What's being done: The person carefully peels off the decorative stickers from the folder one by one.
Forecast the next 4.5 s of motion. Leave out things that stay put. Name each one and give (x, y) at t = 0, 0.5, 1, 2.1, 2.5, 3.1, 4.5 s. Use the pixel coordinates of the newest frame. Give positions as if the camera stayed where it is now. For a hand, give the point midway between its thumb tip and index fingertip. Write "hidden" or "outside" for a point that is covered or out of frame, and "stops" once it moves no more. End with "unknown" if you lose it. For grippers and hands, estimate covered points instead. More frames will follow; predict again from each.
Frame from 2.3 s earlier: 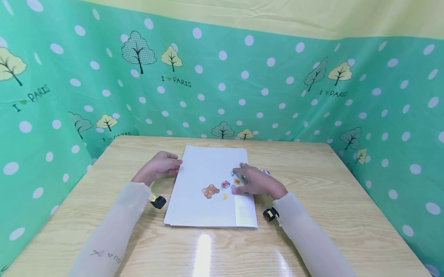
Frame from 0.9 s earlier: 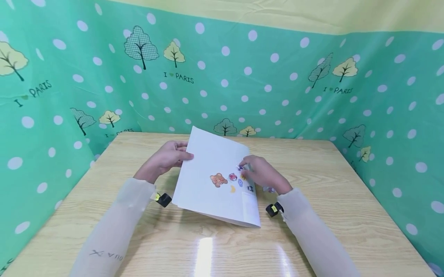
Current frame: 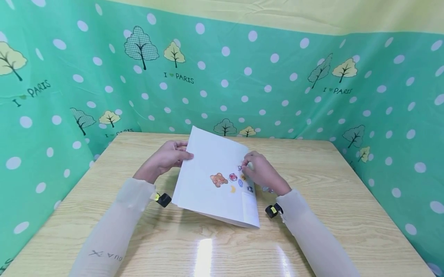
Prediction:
purple and white cartoon sticker: (240, 168) (256, 171) (261, 170) (262, 170) hidden hidden hidden
round white sticker: hidden (249, 175) (249, 175) (250, 175) (250, 175) (250, 175) (259, 175)
right hand: (240, 170) (259, 171) (262, 174) (261, 168) (253, 172) (250, 177) (263, 175)

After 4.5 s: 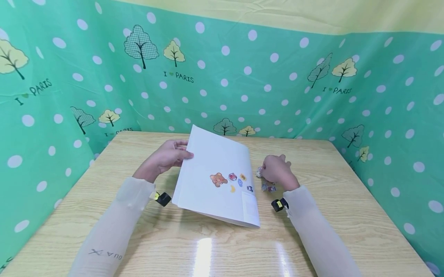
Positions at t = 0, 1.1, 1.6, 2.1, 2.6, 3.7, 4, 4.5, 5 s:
right hand: (263, 174) (252, 170) (243, 175) (241, 179) (240, 181) (245, 177) (259, 178) (261, 177) (252, 179)

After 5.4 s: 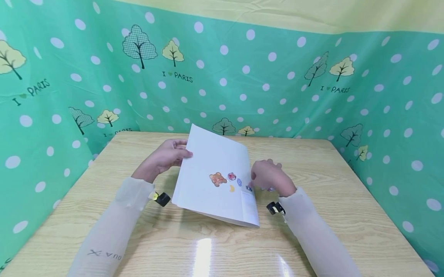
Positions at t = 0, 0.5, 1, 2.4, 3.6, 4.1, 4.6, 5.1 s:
dark square sticker: (249, 188) (248, 188) (249, 187) (258, 183) hidden hidden hidden hidden
right hand: (249, 187) (249, 192) (251, 191) (257, 180) (264, 179) (250, 178) (241, 184) (237, 186)

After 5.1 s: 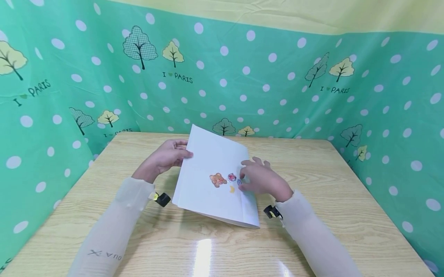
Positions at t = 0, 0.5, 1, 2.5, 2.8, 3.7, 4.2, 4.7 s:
blue oval sticker: (239, 182) (238, 183) (238, 183) (266, 168) stops
right hand: (238, 186) (237, 187) (236, 188) (269, 171) (276, 170) (244, 173) (232, 177) (228, 180)

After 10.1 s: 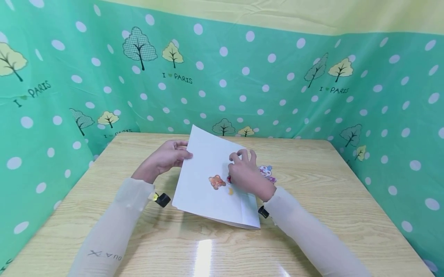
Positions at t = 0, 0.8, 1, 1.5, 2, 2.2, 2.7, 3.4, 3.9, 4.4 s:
pink flower sticker: (230, 179) (232, 178) (235, 179) (253, 179) (260, 178) (260, 177) (260, 176) hidden hidden hidden
right hand: (231, 177) (235, 176) (238, 175) (257, 177) (264, 174) (263, 175) (263, 177) (250, 172) (235, 184) (231, 192)

